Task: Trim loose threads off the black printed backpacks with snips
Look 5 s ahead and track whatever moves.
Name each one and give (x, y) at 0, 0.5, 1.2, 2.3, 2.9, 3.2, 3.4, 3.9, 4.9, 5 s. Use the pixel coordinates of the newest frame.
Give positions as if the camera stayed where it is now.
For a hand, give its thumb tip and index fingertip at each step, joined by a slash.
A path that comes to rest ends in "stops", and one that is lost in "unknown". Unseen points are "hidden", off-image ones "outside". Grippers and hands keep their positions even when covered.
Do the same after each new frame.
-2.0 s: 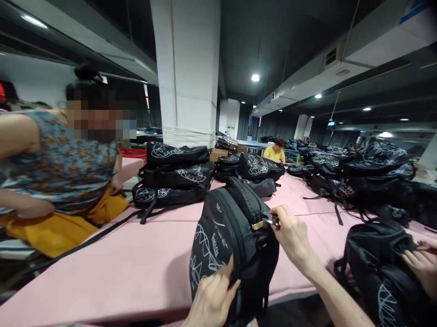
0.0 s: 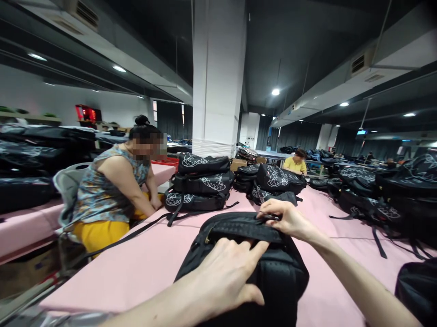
black printed backpack: (246, 271) (247, 275) (237, 286) (242, 288) (239, 288) (247, 289) (251, 294) (249, 293) (246, 280) (247, 280)
small thread snips: (272, 217) (262, 203) (275, 215) (268, 223) (271, 215) (268, 207) (270, 210) (259, 212) (240, 215) (241, 216)
left hand: (260, 309)/(267, 246) (212, 258)/(236, 257) (223, 229)/(211, 243) (236, 231)/(228, 242) (232, 222)/(230, 229) (257, 278)/(252, 277) outside/(259, 307) (256, 289)/(253, 262) outside/(230, 325) outside/(241, 310)
right hand: (263, 222)/(258, 218) (257, 211)/(264, 221) (263, 228)/(260, 230) (250, 232)/(252, 230) (257, 226)/(262, 234) (255, 220)/(259, 224) (256, 221)/(264, 226) unknown

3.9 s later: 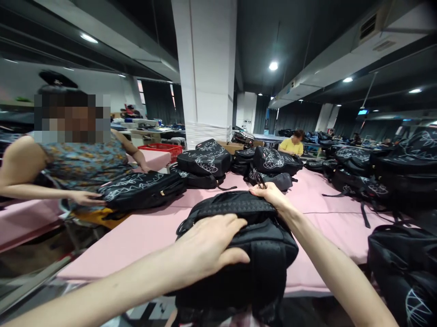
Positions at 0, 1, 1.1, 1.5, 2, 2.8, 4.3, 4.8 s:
black printed backpack: (238, 257) (235, 247) (237, 248) (235, 256) (232, 253) (236, 254) (238, 243) (237, 244)
small thread snips: (250, 189) (231, 192) (232, 194) (235, 194) (305, 207) (290, 221) (299, 190) (270, 214)
left hand: (244, 254)/(243, 232) (224, 285)/(220, 282) (225, 290)/(230, 271) (240, 292)/(231, 266) (236, 197)/(232, 209) (251, 214)/(248, 219) (242, 204)/(252, 210) (256, 197)/(258, 202)

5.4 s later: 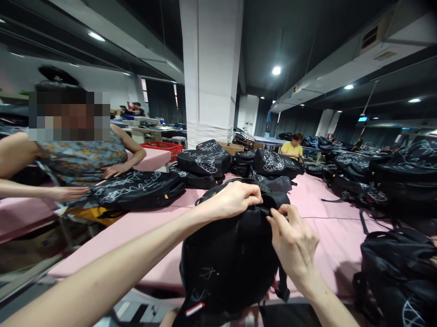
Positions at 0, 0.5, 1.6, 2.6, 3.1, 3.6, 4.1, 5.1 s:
black printed backpack: (232, 253) (234, 255) (230, 245) (236, 320) (218, 318) (219, 305) (222, 274) (226, 268)
small thread snips: (269, 213) (268, 213) (284, 227) (351, 292) (254, 273) (271, 242) (270, 228) (264, 228)
left hand: (261, 201)/(260, 205) (258, 203)/(261, 207) (215, 218)/(210, 228) (201, 291)/(217, 271) (212, 264)/(222, 273) (205, 247)/(205, 249) (247, 212)/(248, 214) (246, 215)/(248, 220)
right hand: (274, 215)/(271, 209) (275, 214)/(272, 213) (267, 234)/(267, 230) (300, 290)/(311, 295) (245, 272)/(254, 277) (259, 244)/(262, 249) (266, 230)/(263, 229) (261, 226)/(264, 224)

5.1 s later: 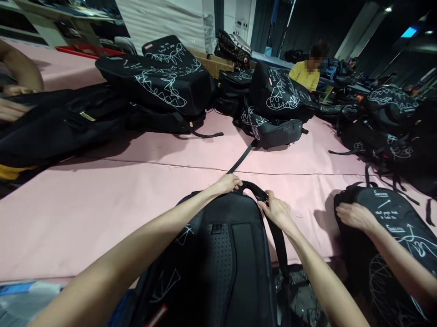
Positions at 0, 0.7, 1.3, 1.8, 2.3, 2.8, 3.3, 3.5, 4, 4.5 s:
black printed backpack: (210, 262) (212, 249) (210, 249) (211, 249) (210, 248) (210, 248) (214, 249) (222, 251) (243, 264) (250, 264)
small thread snips: (266, 201) (254, 193) (249, 193) (251, 193) (249, 193) (249, 193) (261, 190) (269, 184) (287, 184) (293, 191)
left hand: (240, 182)/(243, 188) (242, 188)/(242, 193) (242, 187)/(243, 191) (242, 187)/(243, 191) (242, 187)/(243, 191) (243, 186)/(243, 189) (248, 183)/(244, 185) (254, 174)/(253, 177) (278, 180)/(276, 184) (283, 183)/(284, 181)
right hand: (261, 199)/(265, 193) (254, 193)/(255, 192) (250, 192)/(250, 194) (251, 192)/(251, 195) (250, 193)/(250, 195) (249, 193)/(250, 196) (255, 192)/(259, 184) (270, 186)/(267, 178) (283, 187)/(278, 184) (291, 193)/(289, 196)

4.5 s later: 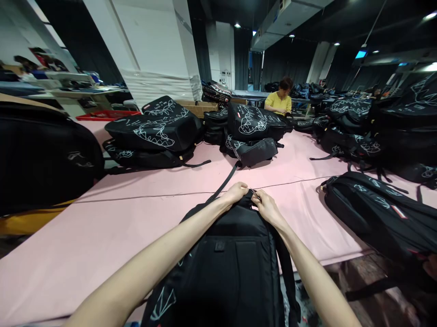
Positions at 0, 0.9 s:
small thread snips: (255, 196) (266, 204)
right hand: (253, 198)/(253, 201) (265, 203)/(266, 200)

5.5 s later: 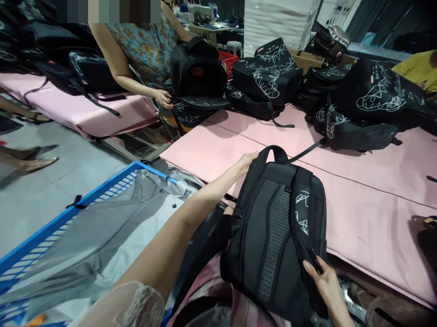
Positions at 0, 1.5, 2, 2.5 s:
black printed backpack: (277, 238) (273, 243) (276, 260) (273, 259)
small thread snips: (317, 263) (326, 265) (258, 243) hidden
left hand: (262, 151)/(264, 155) (230, 206)/(242, 222) (247, 236)/(252, 254) (252, 244)/(254, 240)
right hand: (305, 261)/(309, 255) (314, 264)/(311, 260) (256, 245)/(253, 239) unknown

